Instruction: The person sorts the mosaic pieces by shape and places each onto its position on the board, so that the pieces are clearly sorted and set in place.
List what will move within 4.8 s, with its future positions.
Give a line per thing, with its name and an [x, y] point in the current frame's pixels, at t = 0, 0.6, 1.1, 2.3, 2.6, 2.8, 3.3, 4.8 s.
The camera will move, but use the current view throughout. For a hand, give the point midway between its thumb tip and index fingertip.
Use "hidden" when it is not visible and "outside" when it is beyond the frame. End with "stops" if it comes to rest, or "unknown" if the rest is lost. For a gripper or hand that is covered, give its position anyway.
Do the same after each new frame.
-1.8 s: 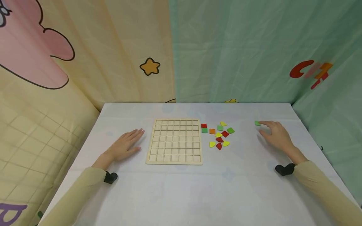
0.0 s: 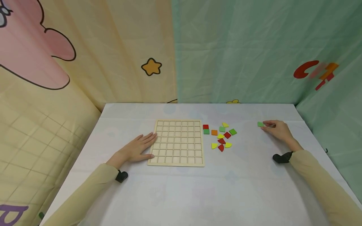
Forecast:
light green square tile: [260, 124] [260, 125] [260, 125] [255, 125] [248, 126] [244, 125] [232, 126] [197, 124]
right hand: [263, 125] [262, 125] [263, 126] [257, 127] [251, 127] [246, 127] [234, 127] [198, 126]

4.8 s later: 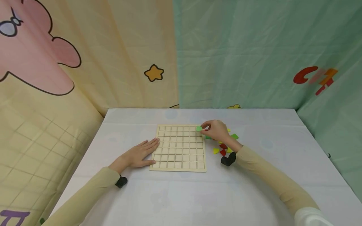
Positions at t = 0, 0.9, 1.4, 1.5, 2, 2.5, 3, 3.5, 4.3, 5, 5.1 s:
light green square tile: [199, 128] [183, 127] [176, 128] [175, 127] [169, 127] [164, 126] [162, 127] stops
right hand: [199, 130] [182, 128] [175, 129] [174, 129] [168, 127] [164, 127] [162, 128] [161, 128] [161, 129] [165, 127] [166, 127]

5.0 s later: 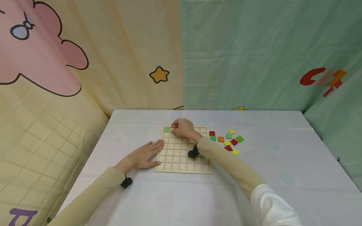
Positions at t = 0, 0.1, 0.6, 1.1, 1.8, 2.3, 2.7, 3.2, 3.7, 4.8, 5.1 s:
right hand: [170, 129] [171, 128] [176, 127] [185, 125] [197, 128] [206, 132] [212, 135] [215, 138] stops

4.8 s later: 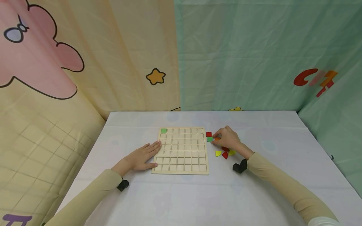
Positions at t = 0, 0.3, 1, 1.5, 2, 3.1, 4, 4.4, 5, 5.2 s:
green square tile: [210, 139] [210, 140] [207, 135] [199, 132] [190, 129] [176, 129] [171, 130] stops
right hand: [212, 141] [213, 141] [209, 137] [200, 133] [190, 131] [176, 130] [171, 130] stops

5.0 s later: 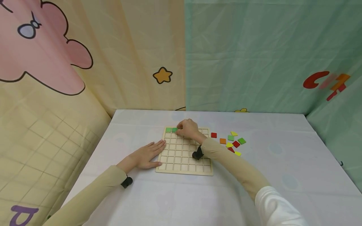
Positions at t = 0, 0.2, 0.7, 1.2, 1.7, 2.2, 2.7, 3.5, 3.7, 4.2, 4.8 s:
right hand: [175, 130] [174, 131] [175, 131] [178, 130] [187, 128] [193, 127] [205, 125] [230, 129] [233, 131] [239, 138] [243, 140]

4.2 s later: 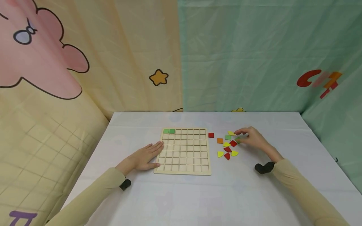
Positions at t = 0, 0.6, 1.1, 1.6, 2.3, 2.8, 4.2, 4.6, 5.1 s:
lime green square tile: [238, 141] [238, 141] [238, 141] [238, 140] [239, 141] [239, 141] [238, 137] [234, 135] [229, 133]
right hand: [236, 138] [240, 139] [239, 141] [240, 142] [242, 143] [242, 143] [241, 139] [237, 137] [231, 135]

